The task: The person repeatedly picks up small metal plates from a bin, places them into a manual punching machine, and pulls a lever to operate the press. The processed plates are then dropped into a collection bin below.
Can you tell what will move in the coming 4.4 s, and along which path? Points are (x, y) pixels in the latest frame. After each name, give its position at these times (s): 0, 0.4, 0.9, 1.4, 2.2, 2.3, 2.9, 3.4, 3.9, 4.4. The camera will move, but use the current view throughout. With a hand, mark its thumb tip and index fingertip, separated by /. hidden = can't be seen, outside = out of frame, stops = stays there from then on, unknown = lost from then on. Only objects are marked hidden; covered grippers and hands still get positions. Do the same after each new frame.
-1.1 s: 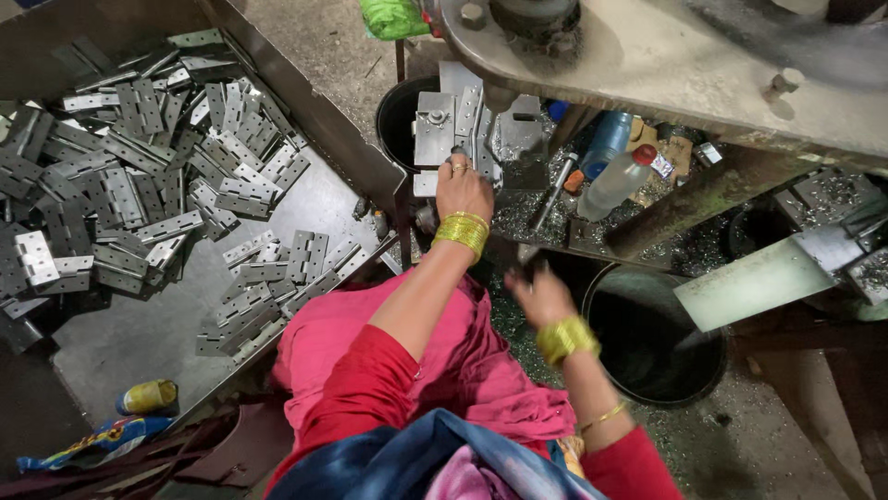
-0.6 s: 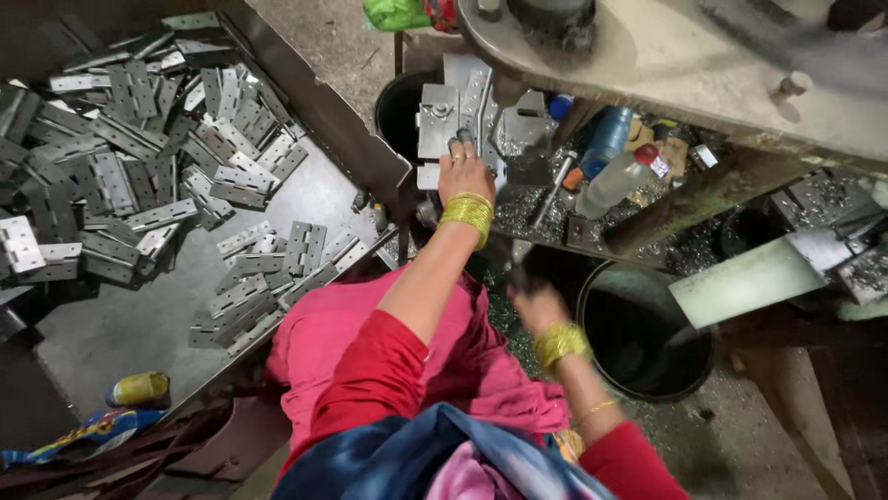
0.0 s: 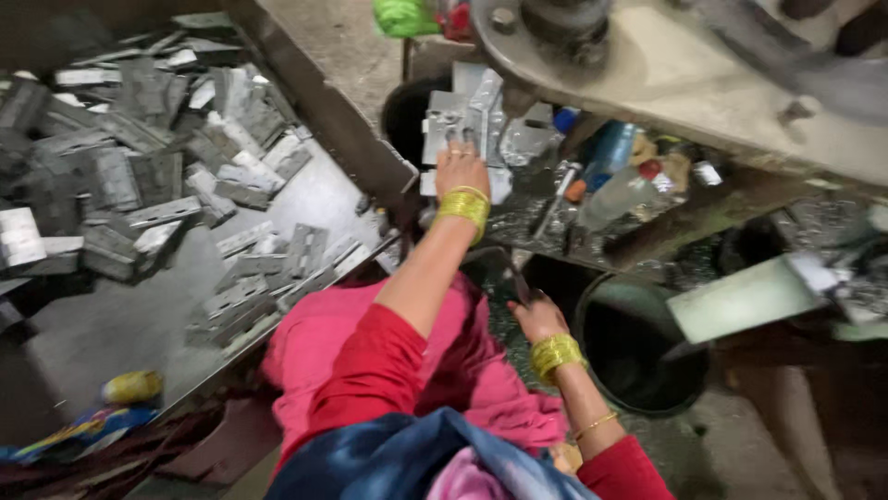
dark metal press lever: (519, 286) (518, 294) (550, 220) (554, 227) (519, 249) (521, 290) (516, 290) (524, 267) (518, 293) (525, 284)
steel hinge plate: (473, 125) (469, 123) (476, 121) (487, 197) (475, 156) (477, 152) (480, 156) (474, 133) (477, 134) (482, 119)
left hand: (475, 166)/(473, 152) (482, 154)/(477, 142) (469, 153)/(470, 137) (468, 221)/(476, 206) (488, 190)/(477, 189) (490, 187)/(479, 183) (485, 185)/(479, 183) (491, 167)/(483, 166) (482, 169)/(478, 159) (497, 164)/(483, 148)
right hand: (511, 295)/(531, 292) (506, 306)/(522, 302) (535, 220)/(554, 208) (542, 230)/(552, 223) (512, 268)/(529, 257) (510, 291)/(527, 279) (507, 288)/(528, 287) (512, 289)/(532, 294) (514, 297)/(532, 299) (516, 296)/(535, 292)

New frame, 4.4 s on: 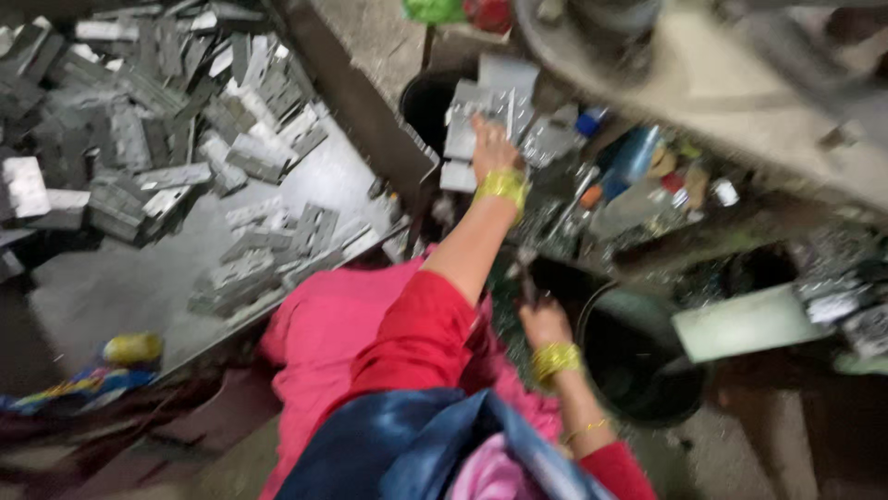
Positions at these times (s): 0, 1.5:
left hand: (515, 163)/(502, 145) (423, 198)/(429, 182)

